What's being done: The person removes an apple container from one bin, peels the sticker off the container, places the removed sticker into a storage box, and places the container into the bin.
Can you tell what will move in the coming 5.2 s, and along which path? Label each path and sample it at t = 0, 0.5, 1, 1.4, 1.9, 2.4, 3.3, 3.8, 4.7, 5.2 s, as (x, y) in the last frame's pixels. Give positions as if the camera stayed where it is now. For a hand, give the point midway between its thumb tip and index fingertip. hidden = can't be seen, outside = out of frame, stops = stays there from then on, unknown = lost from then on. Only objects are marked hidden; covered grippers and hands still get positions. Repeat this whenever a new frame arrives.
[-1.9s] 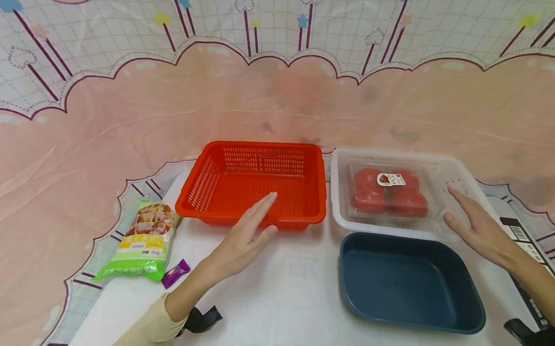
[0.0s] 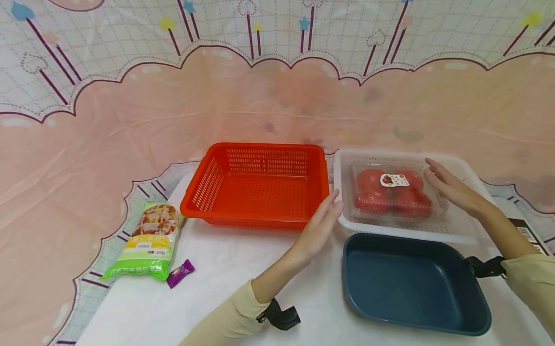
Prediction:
white fruit label sticker: (395, 181) (395, 181) (395, 181) (395, 181) (395, 180) (394, 178) (396, 176) (390, 177) (385, 174) (386, 174)
left hand: (334, 196) (343, 201) stops
right hand: (418, 165) (419, 163) (414, 167) (413, 169) (414, 170) (414, 169) (434, 164) (432, 171) (428, 175) (428, 175)

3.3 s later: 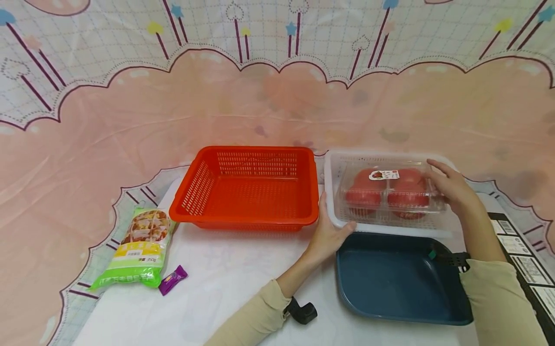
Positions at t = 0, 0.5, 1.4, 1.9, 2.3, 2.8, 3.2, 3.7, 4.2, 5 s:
white fruit label sticker: (384, 175) (378, 176) (373, 174) (374, 174) (373, 174) (373, 177) (372, 177) (373, 179) (376, 180) (384, 175)
right hand: (419, 164) (418, 170) (414, 174) (414, 174) (416, 173) (414, 175) (414, 174) (417, 175) (422, 176) (434, 176)

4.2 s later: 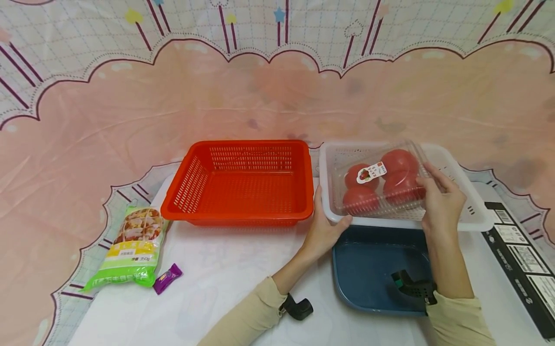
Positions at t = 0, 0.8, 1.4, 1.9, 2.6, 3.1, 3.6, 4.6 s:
clear plastic container of red fruit: (380, 180) (387, 178) (395, 175) (396, 174) (394, 173) (391, 171) (382, 171) (361, 160)
white fruit label sticker: (371, 173) (380, 168) (389, 163) (391, 161) (389, 160) (387, 158) (378, 156) (358, 144)
left hand: (329, 198) (329, 198) (329, 198) (332, 201) (335, 194) (332, 186) (325, 176) (303, 161)
right hand: (419, 168) (430, 168) (439, 168) (442, 168) (441, 167) (440, 165) (435, 162) (411, 166)

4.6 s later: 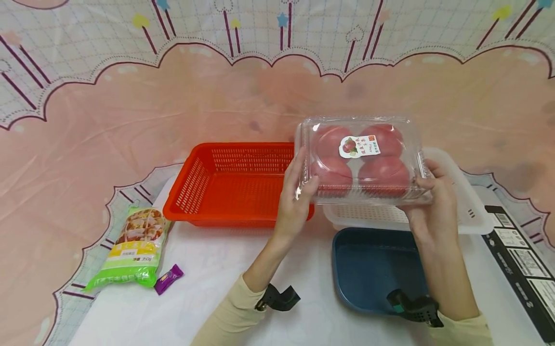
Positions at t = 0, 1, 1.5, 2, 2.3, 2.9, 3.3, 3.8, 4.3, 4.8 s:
clear plastic container of red fruit: (362, 161) (345, 171) (342, 177) (335, 182) (323, 185) (304, 200) (288, 207) (278, 215) (268, 226) (260, 241)
white fruit label sticker: (359, 146) (344, 155) (342, 161) (336, 165) (326, 168) (305, 185) (289, 192) (279, 200) (268, 211) (259, 225)
left hand: (305, 162) (288, 167) (278, 170) (261, 166) (251, 167) (237, 182) (227, 189) (220, 197) (214, 208) (210, 218)
right hand: (411, 168) (395, 167) (401, 164) (393, 166) (384, 170) (361, 183) (340, 193) (326, 202) (312, 210) (301, 220)

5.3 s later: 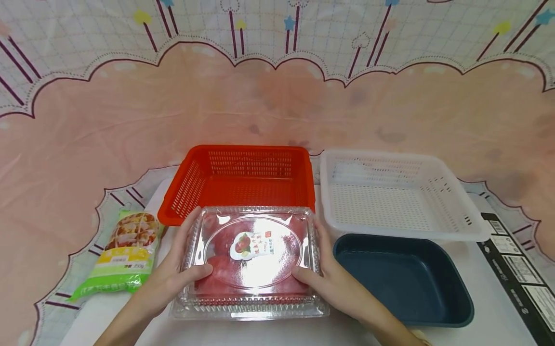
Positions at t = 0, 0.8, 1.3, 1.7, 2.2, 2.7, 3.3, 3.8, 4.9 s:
clear plastic container of red fruit: (251, 261) (252, 273) (251, 281) stops
white fruit label sticker: (252, 245) (253, 255) (248, 265) (249, 266) (247, 266) (247, 266) (247, 266) (247, 266) hidden
left hand: (202, 233) (207, 245) (215, 253) stops
right hand: (296, 238) (292, 250) (286, 257) (285, 256) (284, 254) (283, 255) (271, 272) (225, 286) (229, 290)

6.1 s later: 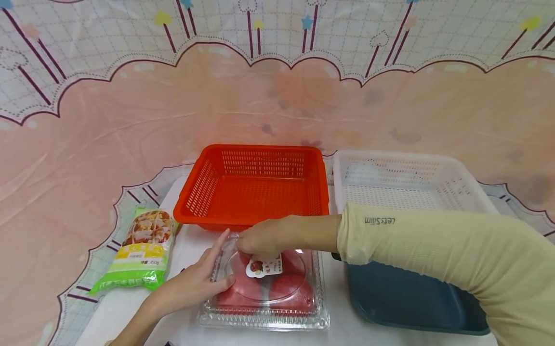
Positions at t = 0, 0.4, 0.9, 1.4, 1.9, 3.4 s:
right hand: (246, 259) (238, 261) (245, 267) (247, 270) (248, 272) (260, 286)

